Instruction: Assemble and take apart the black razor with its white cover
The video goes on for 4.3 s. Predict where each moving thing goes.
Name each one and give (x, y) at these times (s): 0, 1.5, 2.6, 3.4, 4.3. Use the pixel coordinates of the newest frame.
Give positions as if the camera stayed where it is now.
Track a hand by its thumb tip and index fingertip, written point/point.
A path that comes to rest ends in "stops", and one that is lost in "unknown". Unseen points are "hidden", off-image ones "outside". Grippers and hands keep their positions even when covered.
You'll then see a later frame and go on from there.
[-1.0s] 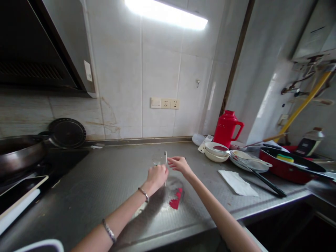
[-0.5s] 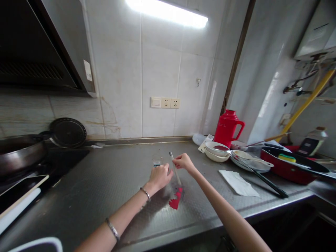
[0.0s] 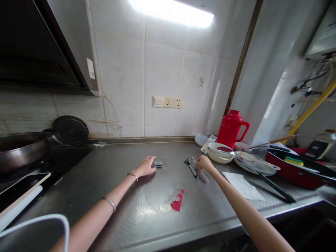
small clear glass: (159, 162) (160, 162) (202, 164) hidden (202, 167)
left hand: (155, 168)/(157, 159) (158, 168)/(159, 158) (154, 165)/(151, 155) (145, 164)/(143, 158) (125, 174)/(126, 166)
right hand: (197, 165)/(198, 167) (196, 165)/(193, 164) (205, 169)/(200, 162) unknown

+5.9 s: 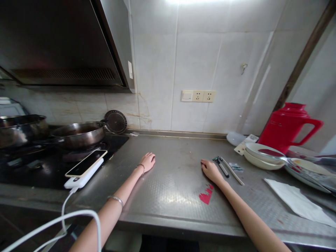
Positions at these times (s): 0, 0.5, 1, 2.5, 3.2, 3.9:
black and silver razor handle: (223, 169) (223, 169) (223, 169) (180, 152) (169, 162) (171, 163)
black razor head: (216, 160) (216, 160) (216, 159) (175, 144) (169, 152) (170, 153)
left hand: (154, 159)/(156, 157) (154, 159)/(156, 157) (154, 158)/(156, 157) (181, 148)/(179, 155) (170, 157)/(168, 161) (173, 157)/(168, 163)
right hand: (203, 165)/(199, 164) (209, 165)/(201, 161) (226, 167)/(225, 170) (182, 157)/(181, 156) (185, 157)/(184, 157) (193, 156)/(190, 153)

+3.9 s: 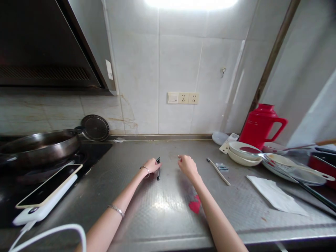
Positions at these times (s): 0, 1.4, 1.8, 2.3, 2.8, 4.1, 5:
white toothbrush: (219, 172) (174, 170) (167, 170) stops
small clear glass: (223, 167) (223, 167) (223, 167) (223, 167) (223, 167) (182, 161) (174, 162)
left hand: (161, 164)/(156, 172) (162, 166)/(159, 169) (162, 166)/(159, 168) (158, 162)/(157, 167) (154, 160)/(153, 166) (155, 162)/(154, 167) (152, 158)/(151, 161)
right hand: (181, 162)/(178, 159) (174, 169)/(176, 172) (165, 168)/(168, 170) (190, 161)/(189, 162) (232, 170)/(224, 160) (187, 165)/(183, 151) (180, 162)/(178, 152)

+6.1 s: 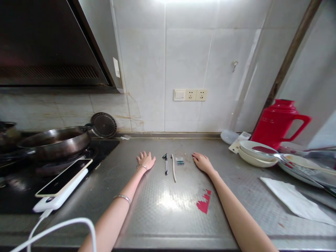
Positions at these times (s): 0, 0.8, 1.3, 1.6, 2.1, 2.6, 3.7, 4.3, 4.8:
black and silver razor handle: (166, 165) (166, 165) (166, 165) (166, 165) (167, 165) (167, 162) (154, 160) stops
left hand: (154, 157)/(149, 153) (154, 157)/(149, 153) (154, 157)/(149, 153) (152, 154)/(152, 152) (170, 162)/(165, 160) (167, 156)/(166, 159) (162, 153)/(160, 155) (161, 155)/(159, 157) (159, 153)/(158, 156)
right hand: (194, 158)/(191, 155) (182, 165)/(180, 156) (192, 156)/(191, 153) (193, 158)/(193, 155) stops

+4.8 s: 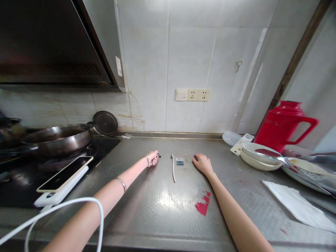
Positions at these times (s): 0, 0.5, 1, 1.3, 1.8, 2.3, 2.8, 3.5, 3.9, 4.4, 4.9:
black and silver razor handle: (154, 158) (160, 156) (165, 162) (163, 161) (164, 160) (168, 160) stops
white toothbrush: (173, 169) (173, 169) (173, 169) (173, 169) (175, 165) (187, 144) (184, 152) stops
left hand: (159, 153)/(158, 156) (162, 149)/(164, 153) (167, 152)/(169, 158) (165, 152)/(168, 157) (166, 152)/(169, 157) (173, 156)/(171, 156) (175, 158)/(171, 159) stops
right hand: (194, 159)/(194, 158) (194, 158)/(194, 158) (194, 157)/(193, 154) (178, 163)/(180, 167) (176, 165)/(177, 171) (191, 147)/(188, 147) (188, 154)/(187, 156) stops

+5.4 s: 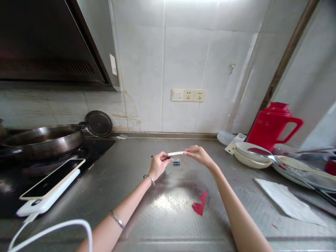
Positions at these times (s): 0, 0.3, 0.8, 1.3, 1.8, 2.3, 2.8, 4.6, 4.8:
black and silver razor handle: (167, 160) (168, 160) (167, 159) (168, 159) (168, 159) (169, 160) (168, 160) hidden (165, 153)
white toothbrush: (180, 153) (180, 153) (180, 151) (183, 151) (182, 153) (182, 152) (180, 153) (173, 165) (178, 156)
right hand: (185, 153)/(184, 154) (186, 153)/(185, 155) (186, 152)/(185, 154) (187, 153)/(186, 155) (186, 154)/(185, 155) (186, 153)/(184, 155) (186, 153)/(184, 154) (176, 171)/(175, 164) (178, 167)/(178, 159)

